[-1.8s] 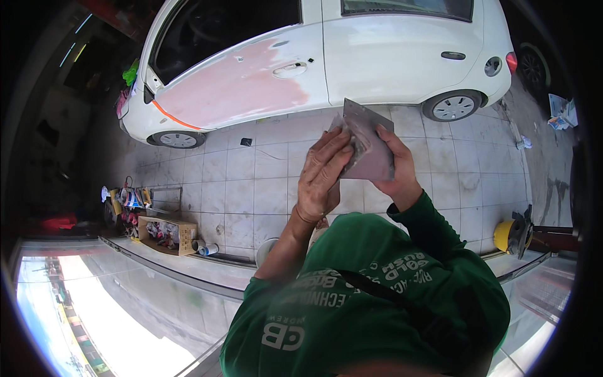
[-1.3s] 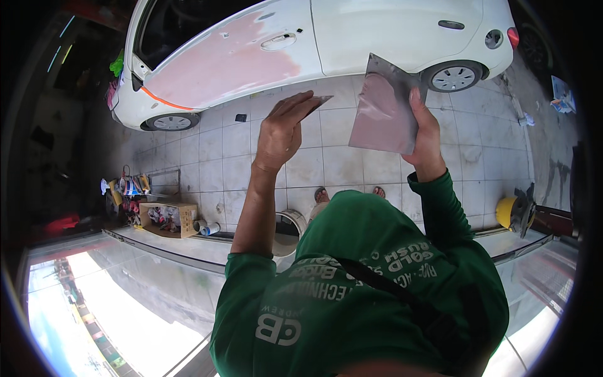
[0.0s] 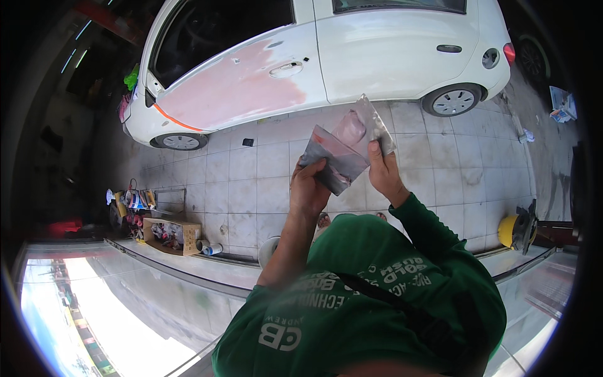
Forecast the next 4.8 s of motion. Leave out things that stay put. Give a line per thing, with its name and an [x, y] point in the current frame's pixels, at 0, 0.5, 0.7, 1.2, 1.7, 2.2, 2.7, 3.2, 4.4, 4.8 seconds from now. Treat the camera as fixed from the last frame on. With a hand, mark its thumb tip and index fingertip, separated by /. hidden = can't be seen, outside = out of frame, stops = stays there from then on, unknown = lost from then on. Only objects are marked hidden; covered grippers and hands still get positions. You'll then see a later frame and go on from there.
metal putty spreader: [334, 159] [349, 153] [350, 159] [319, 135] [342, 171] [318, 141] [318, 130] [318, 153] [289, 136] [332, 152]
metal putty spreader plate: [366, 130] [371, 143] [372, 148] [388, 131] [392, 134] [392, 140] [371, 138] [356, 121] [359, 136] [368, 103]
left hand: [325, 159]/[321, 143] [357, 164]/[348, 150] [353, 178]/[359, 166] [308, 147]/[321, 136] [350, 192]/[360, 182] [314, 143]/[314, 126] [293, 130]/[301, 111] [324, 165]/[331, 135] [279, 137]/[279, 122] [322, 152]/[321, 135]
right hand: [367, 143]/[363, 122] [380, 133]/[358, 128] [383, 137]/[359, 134] [398, 123]/[384, 114] [401, 127]/[393, 123] [410, 128]/[390, 119] [387, 125]/[374, 122] [369, 106]/[361, 104] [376, 119]/[355, 114] [375, 118]/[369, 105]

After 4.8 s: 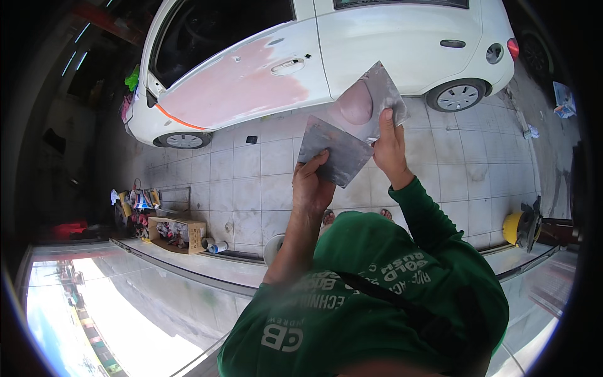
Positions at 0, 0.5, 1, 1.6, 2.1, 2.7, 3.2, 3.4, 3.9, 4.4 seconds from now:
metal putty spreader: [334, 153] [293, 114] [328, 172] [338, 167] [319, 138] [345, 157] [310, 144] [328, 151] [332, 163] [324, 139]
metal putty spreader plate: [369, 102] [356, 157] [378, 148] [366, 137] [368, 150] [379, 127] [367, 143] [367, 127] [366, 138] [360, 147]
left hand: [324, 153]/[322, 136] [289, 124]/[274, 108] [328, 181]/[337, 171] [341, 177]/[356, 172] [313, 148]/[321, 135] [353, 169]/[366, 163] [308, 153]/[319, 138] [334, 164]/[345, 150] [340, 174]/[353, 167] [320, 151]/[332, 139]
right hand: [377, 117]/[371, 103] [360, 161]/[354, 147] [391, 135]/[372, 129] [374, 120]/[364, 120] [385, 130]/[364, 126] [387, 111]/[377, 115] [381, 126]/[360, 123] [382, 113]/[358, 113] [372, 118]/[361, 122] [376, 130]/[354, 126]

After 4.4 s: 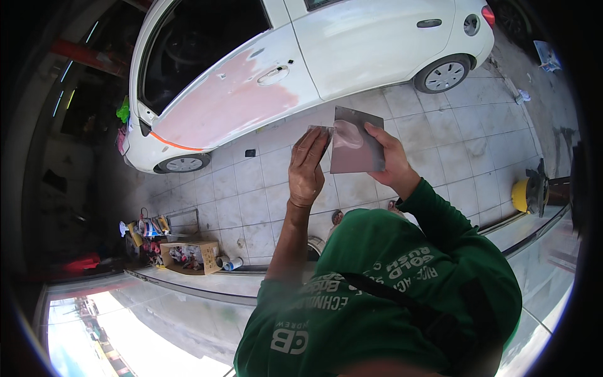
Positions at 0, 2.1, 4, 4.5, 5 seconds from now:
metal putty spreader: [320, 139] [269, 181] [215, 154] [217, 110] [245, 80]
metal putty spreader plate: [357, 141] [320, 129] [213, 93] [208, 68] [242, 47]
left hand: [318, 152]/[328, 138] [280, 191]/[285, 178] [216, 154]/[218, 153] [213, 109]/[222, 109] [248, 77]/[246, 74]
right hand: [370, 122]/[348, 122] [326, 113]/[315, 116] [217, 93]/[215, 91] [206, 69]/[207, 68] [247, 59]/[242, 43]

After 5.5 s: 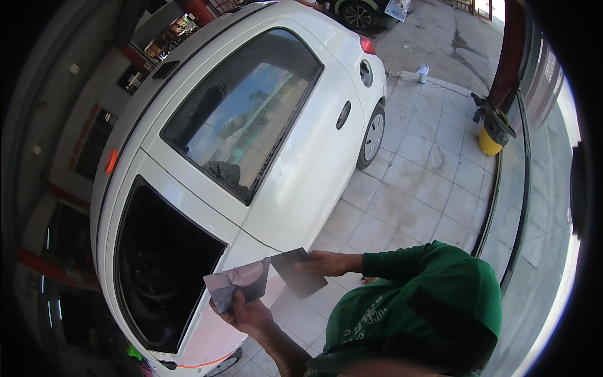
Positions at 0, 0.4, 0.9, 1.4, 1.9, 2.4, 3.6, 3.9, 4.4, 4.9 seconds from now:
metal putty spreader: [236, 285] [286, 268] [257, 303] [277, 371] [283, 351] [298, 296] [244, 330] [270, 307] [282, 326] [267, 324]
metal putty spreader plate: [298, 272] [314, 257] [291, 290] [275, 326] [273, 314] [312, 279] [301, 285] [294, 299] [296, 284] [280, 288]
left hand: [235, 294]/[223, 285] [301, 279]/[300, 267] [252, 311]/[251, 299] [283, 373]/[272, 371] [281, 358]/[280, 351] [298, 302]/[306, 293] [245, 336]/[235, 322] [265, 312]/[269, 301] [284, 334]/[284, 321] [273, 330]/[271, 318]
right hand: [295, 268]/[287, 270] [313, 241]/[301, 250] [283, 282]/[280, 279] [271, 317]/[264, 326] [271, 307]/[267, 302] [305, 267]/[302, 274] [301, 259]/[287, 276] [285, 288]/[283, 294] [297, 267]/[289, 272] [277, 272]/[269, 282]

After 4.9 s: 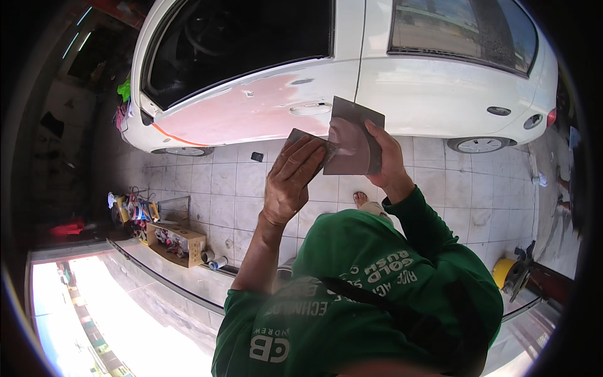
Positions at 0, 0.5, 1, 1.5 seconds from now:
metal putty spreader: [309, 153] [292, 191] [258, 175] [248, 177]
metal putty spreader plate: [354, 138] [321, 132] [301, 134] [312, 73]
left hand: [306, 164]/[321, 152] [309, 196]/[312, 182] [266, 181]/[264, 164] [245, 184]/[243, 174]
right hand: [371, 124]/[349, 122] [325, 110]/[314, 116] [307, 125]/[292, 116] [326, 56]/[315, 56]

